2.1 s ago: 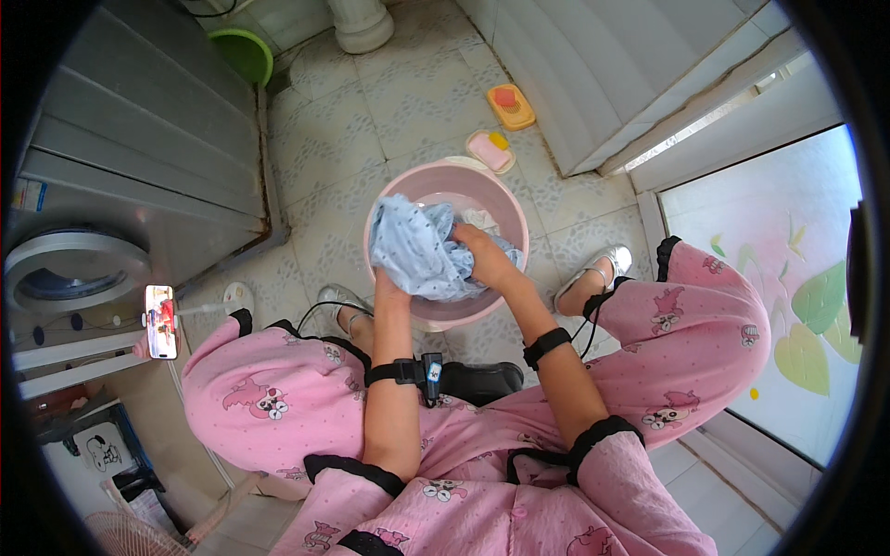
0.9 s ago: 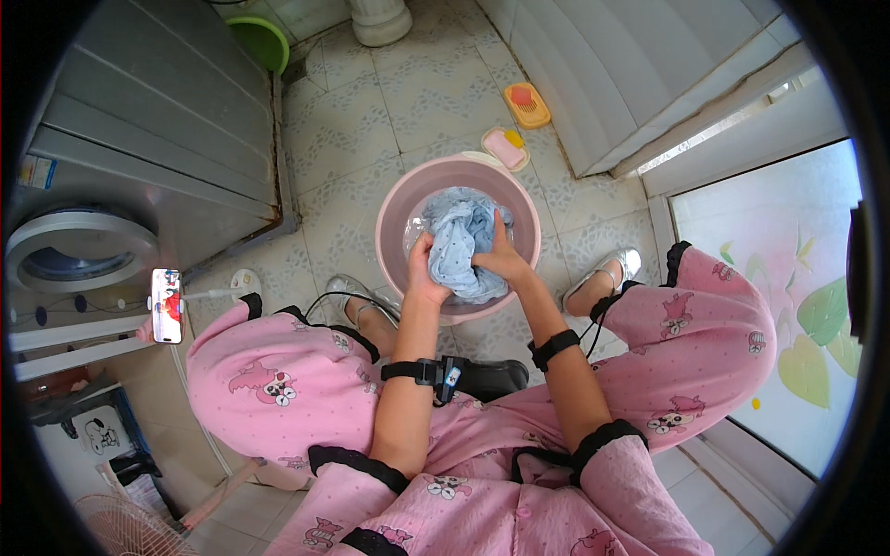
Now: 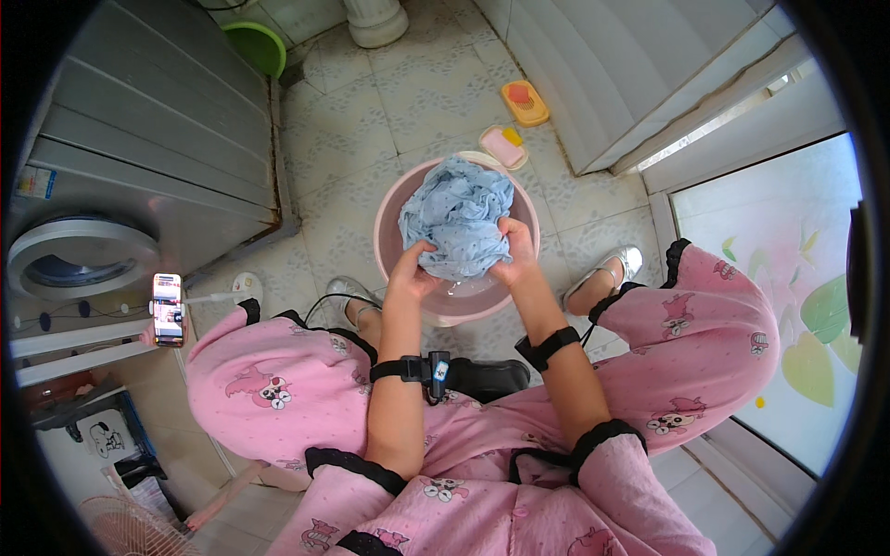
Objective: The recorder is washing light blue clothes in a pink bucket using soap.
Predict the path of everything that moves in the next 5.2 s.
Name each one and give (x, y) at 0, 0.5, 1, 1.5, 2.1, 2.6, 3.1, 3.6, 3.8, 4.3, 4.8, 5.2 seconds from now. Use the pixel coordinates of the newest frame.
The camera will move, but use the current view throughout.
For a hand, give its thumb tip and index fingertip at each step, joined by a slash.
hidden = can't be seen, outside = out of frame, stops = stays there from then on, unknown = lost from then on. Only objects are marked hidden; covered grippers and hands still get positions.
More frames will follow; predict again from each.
light blue patterned garment: (458, 215) (450, 230) (471, 245) (462, 221) (447, 219) (432, 230) (437, 234) (445, 215) (445, 218) (438, 227) (441, 233) (429, 214)
left hand: (430, 244)/(436, 238) (406, 242)/(426, 223) (409, 224)/(436, 223) (447, 277)/(445, 282) (425, 245)/(411, 227) (381, 242)/(374, 235) (397, 246)/(389, 242) (437, 243)/(435, 228) (401, 224)/(398, 214) (385, 219)/(381, 210) (390, 226)/(384, 215) (346, 228)/(339, 220)
right hand: (492, 230)/(483, 220) (482, 240)/(474, 233) (514, 230)/(495, 222) (503, 211)/(484, 197) (479, 223)/(466, 214) (493, 250)/(496, 231) (465, 254)/(474, 236) (466, 218)/(458, 216) (472, 215)/(465, 215) (478, 250)/(483, 237) (475, 229)/(474, 236) (504, 189)/(504, 181)

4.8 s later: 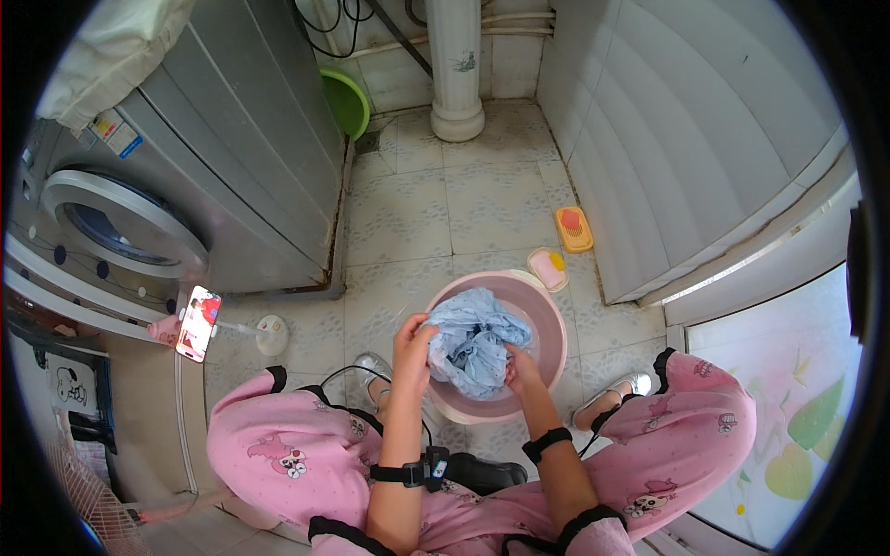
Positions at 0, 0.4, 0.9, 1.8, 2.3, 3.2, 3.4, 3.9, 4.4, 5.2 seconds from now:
light blue patterned garment: (474, 341) (469, 322) (480, 323) (488, 335) (494, 332) (503, 334) (506, 338) (490, 340) (482, 339) (474, 336)
left hand: (433, 327)/(429, 315) (389, 316)/(383, 306) (379, 282)/(377, 273) (470, 363)/(467, 319) (462, 347)/(459, 342) (472, 322)/(473, 301) (478, 324)/(480, 308) (453, 306)/(453, 304) (440, 321)/(459, 318) (479, 343)/(493, 343)
right hand: (504, 340)/(500, 346) (541, 312)/(542, 304) (600, 303)/(604, 288) (507, 352)/(511, 331) (506, 375)/(508, 365) (544, 312)/(543, 309) (540, 309)/(548, 301) (515, 337)/(520, 328) (522, 318)/(518, 313) (490, 319)/(495, 333)

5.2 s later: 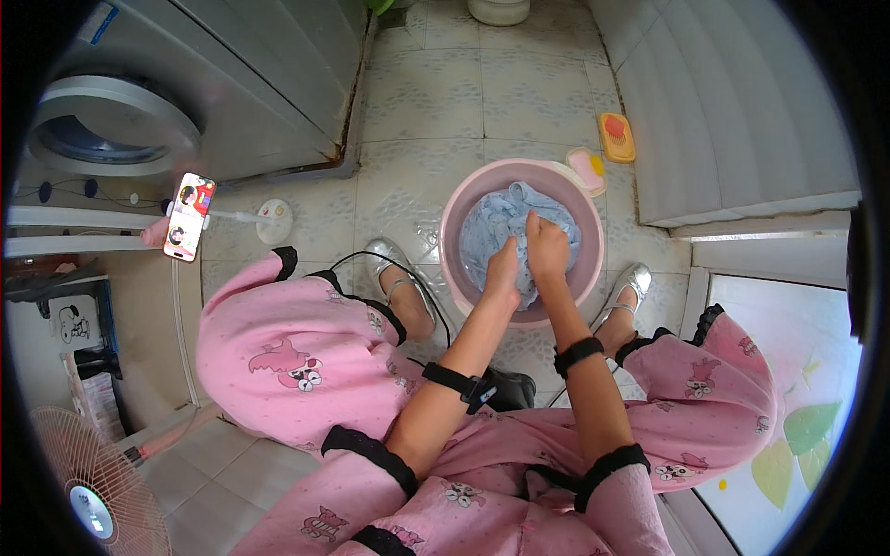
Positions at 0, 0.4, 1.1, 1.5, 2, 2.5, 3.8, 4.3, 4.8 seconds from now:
light blue patterned garment: (506, 228) (521, 234) (518, 232) (536, 230) (504, 226) (516, 237) stops
left hand: (511, 237)/(525, 238) (510, 238)/(522, 243) (499, 239)/(514, 242) (498, 234)/(509, 242) (479, 241)/(492, 246) (498, 238)/(511, 238) (457, 231)/(473, 234) (460, 230)/(474, 233) (469, 231)/(484, 233)
right hand: (529, 212)/(530, 227) (526, 229)/(528, 243) (521, 227)/(520, 247) (511, 230)/(513, 250) (480, 241)/(488, 258) (515, 228)/(517, 235) (496, 237)/(491, 247) (501, 237)/(494, 248) (506, 239)/(500, 252)

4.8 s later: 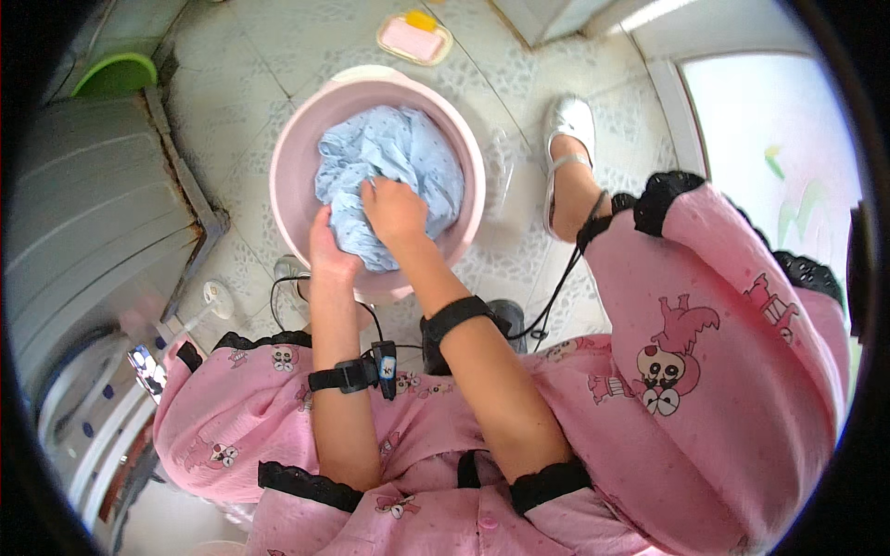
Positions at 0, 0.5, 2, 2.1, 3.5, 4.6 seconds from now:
light blue patterned garment: (387, 170) (361, 187) (336, 188) (340, 181) (349, 178) (324, 189)
left hand: (329, 201)/(350, 187) (329, 196)/(329, 181) (260, 195)/(244, 193) (278, 195)/(263, 190) (304, 203)/(292, 211) (238, 232)/(229, 224)
right hand: (364, 184)/(376, 196) (366, 155)/(383, 138) (404, 103)/(390, 92) (404, 109)/(391, 97) (393, 146)/(404, 123) (407, 119)/(414, 116)

